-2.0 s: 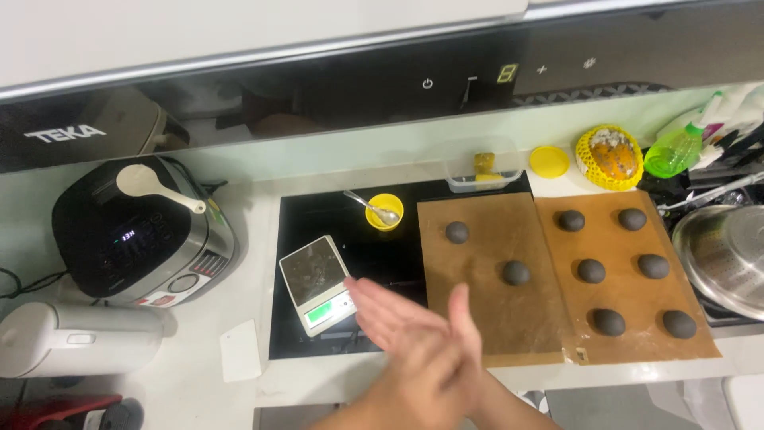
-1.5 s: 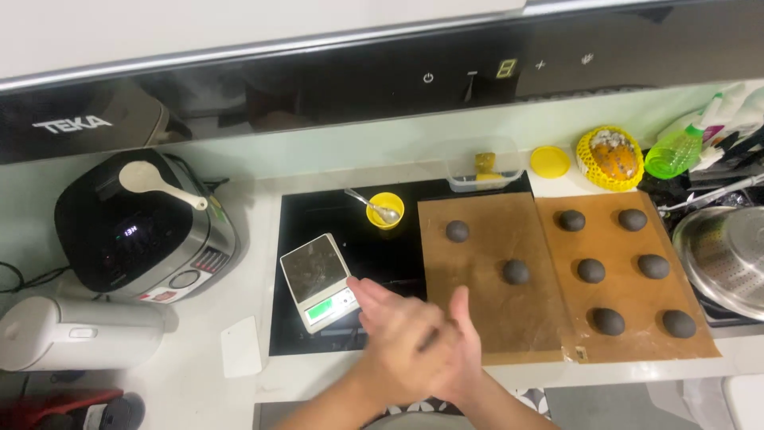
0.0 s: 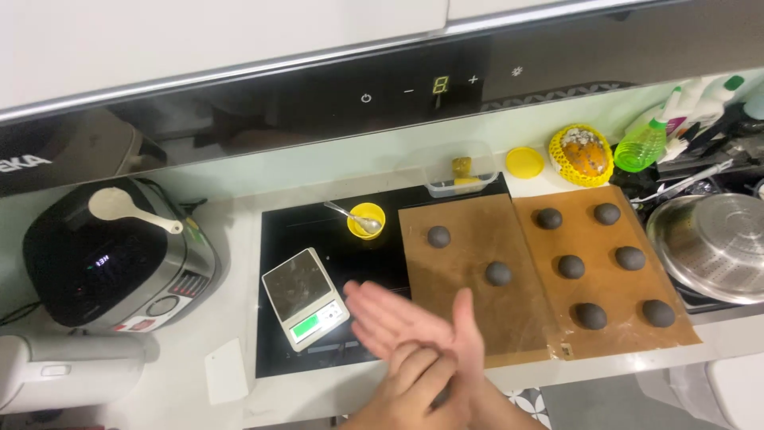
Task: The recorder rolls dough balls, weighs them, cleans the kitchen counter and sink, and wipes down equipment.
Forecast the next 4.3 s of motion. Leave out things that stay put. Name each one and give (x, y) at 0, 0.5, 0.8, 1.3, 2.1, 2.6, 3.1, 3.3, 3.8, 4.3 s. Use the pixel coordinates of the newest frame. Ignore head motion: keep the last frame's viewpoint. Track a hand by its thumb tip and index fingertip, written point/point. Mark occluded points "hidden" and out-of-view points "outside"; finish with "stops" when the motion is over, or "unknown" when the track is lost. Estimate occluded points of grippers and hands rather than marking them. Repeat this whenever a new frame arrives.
dark dough ball: (439, 394) (443, 387) (450, 385) (445, 372) (442, 363) (434, 354) (429, 351) (444, 376) (455, 379) (439, 344)
left hand: (448, 389)/(448, 368) (457, 383)/(451, 352) (473, 399)/(471, 367) (462, 382)/(462, 368) (468, 378)/(467, 358) (470, 378)/(460, 360) (463, 361)/(458, 340) (461, 381)/(465, 373) (475, 388)/(479, 370) (462, 375)/(428, 311)
right hand: (473, 283)/(365, 287) (466, 294)/(360, 301) (478, 286)/(368, 292) (475, 289)/(363, 296) (478, 288)/(369, 297) (479, 291)/(374, 299) (490, 286)/(386, 290) (500, 279)/(391, 281) (488, 278)/(380, 286) (480, 271)/(393, 276)

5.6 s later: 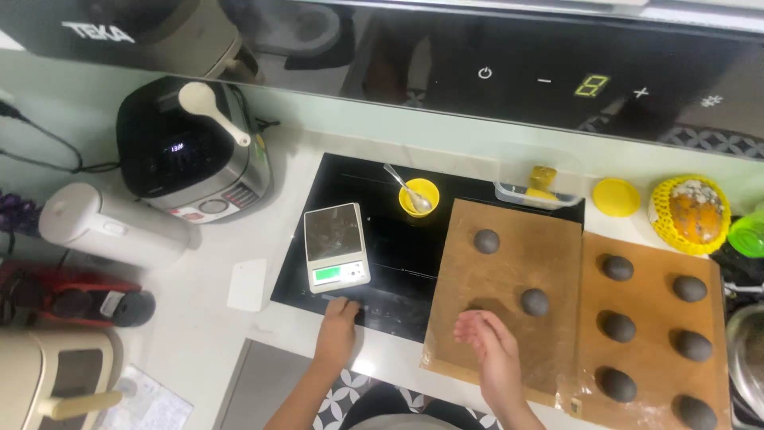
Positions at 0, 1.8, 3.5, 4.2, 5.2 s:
small yellow cup: (419, 197) (419, 197) (526, 239) outside outside
metal spoon with pale residue: (408, 190) (408, 190) (532, 219) outside outside
left hand: (351, 314)/(356, 304) (380, 290)/(375, 285) (531, 250)/(530, 239) outside outside
right hand: (482, 321)/(465, 318) outside outside outside outside

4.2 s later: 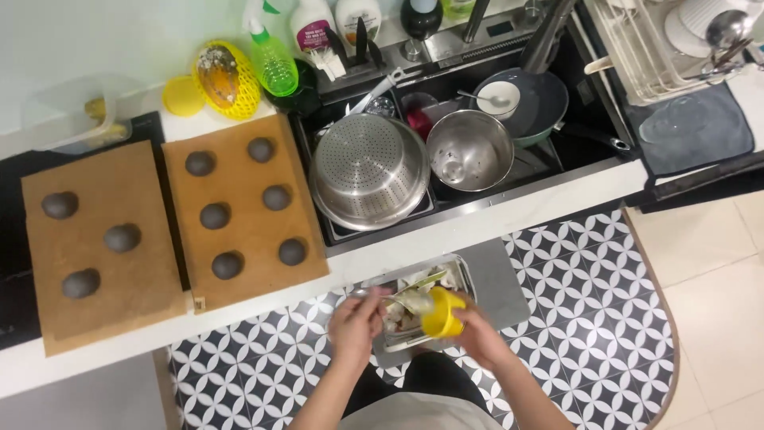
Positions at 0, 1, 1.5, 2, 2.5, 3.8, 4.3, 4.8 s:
small yellow cup: (443, 313) (409, 282) (422, 281) hidden hidden hidden hidden hidden
metal spoon with pale residue: (400, 299) (334, 312) (414, 217) (454, 179) (483, 150) stops
white trash bin lid: (418, 351) (418, 351) (418, 326) (471, 245) stops
curved metal faucet: (552, 30) (552, 30) (552, 30) (552, 30) (552, 30) (552, 30) outside outside
left hand: (381, 293)/(392, 299) (299, 319)/(314, 316) (387, 233)/(399, 221) (473, 98)/(456, 65) (472, 89)/(474, 98) (517, 71)/(502, 70) (575, 15)/(559, 4) (491, 107)/(482, 88)
right hand: (456, 308)/(445, 292) (399, 289)/(434, 268) (445, 319)/(441, 292) (539, 194)/(538, 189) (563, 35)/(546, 21) (495, 57)/(477, 70) (481, 90)/(476, 82) (484, 125)/(483, 128)

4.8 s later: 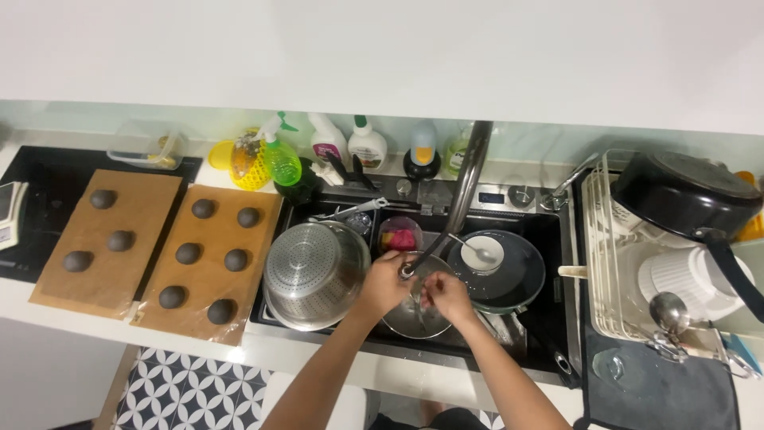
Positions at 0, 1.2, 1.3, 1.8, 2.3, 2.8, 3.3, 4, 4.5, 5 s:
curved metal faucet: (469, 179) (471, 162) (472, 161) (474, 157) (473, 159) (473, 176) stops
small white bowl with spoon: (482, 253) (482, 253) (481, 250) (479, 255) (411, 303) (413, 305) (413, 305) (408, 285) (421, 290) (421, 289)
steel mixing bowl: (417, 303) (417, 303) (417, 303) (417, 303) (417, 303) (417, 303) (418, 293) (422, 283) (435, 286) (436, 293)
dark frying pan: (499, 271) (499, 271) (499, 271) (499, 271) (499, 271) (499, 271) (494, 268) (473, 288) (439, 311) (439, 320)
left hand: (412, 278)/(410, 258) (420, 268)/(413, 253) (424, 267)/(417, 248) (410, 258)/(409, 235) (427, 271)/(420, 257) (424, 275)/(411, 261) (393, 308)/(387, 298) (380, 302)/(385, 292) (400, 305)/(409, 293) (397, 296)/(391, 284)
right hand: (428, 283)/(424, 286) (483, 262)/(496, 257) (481, 259)/(495, 270) (497, 259)/(493, 250) (425, 290)/(423, 289) (480, 295)/(478, 292) (507, 320)/(525, 321) (521, 331)/(532, 319) (491, 315)/(486, 290) (452, 230)/(453, 226)

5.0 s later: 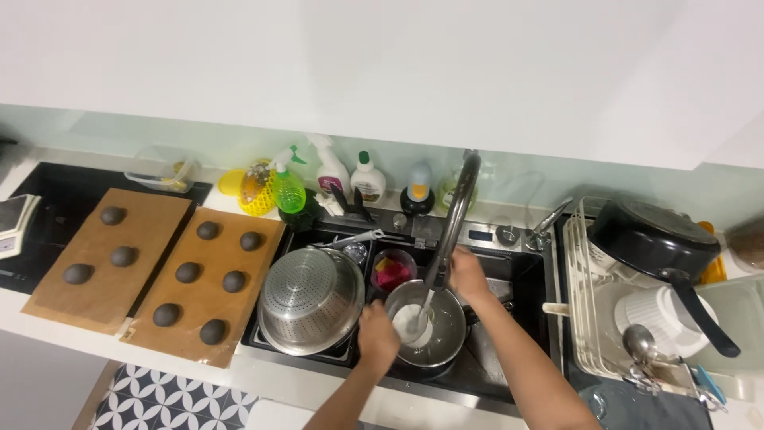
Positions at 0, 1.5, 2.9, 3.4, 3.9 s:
left hand: (387, 325)/(381, 313) (432, 309)/(434, 306) (422, 345)/(423, 329) unknown
right hand: (441, 262)/(442, 258) (443, 238)/(438, 242) (480, 358)/(470, 350) unknown

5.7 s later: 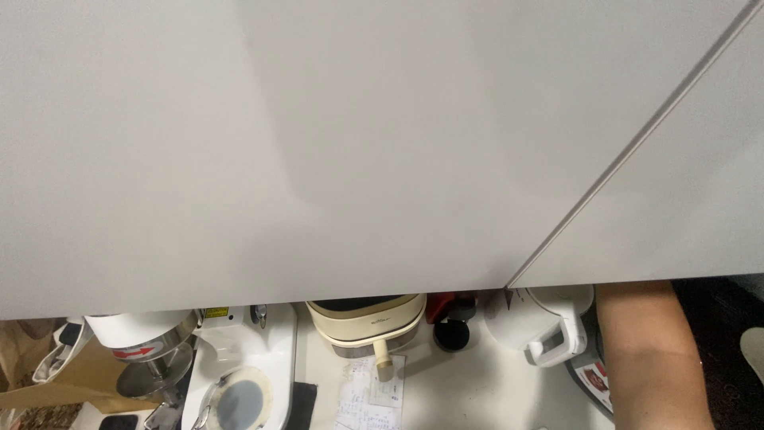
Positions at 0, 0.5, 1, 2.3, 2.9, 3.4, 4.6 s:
dark gray cloth: (302, 404) outside outside outside outside outside outside
metal dough hook: (159, 388) (159, 388) (159, 388) (159, 388) (169, 402) (213, 414) (95, 284)

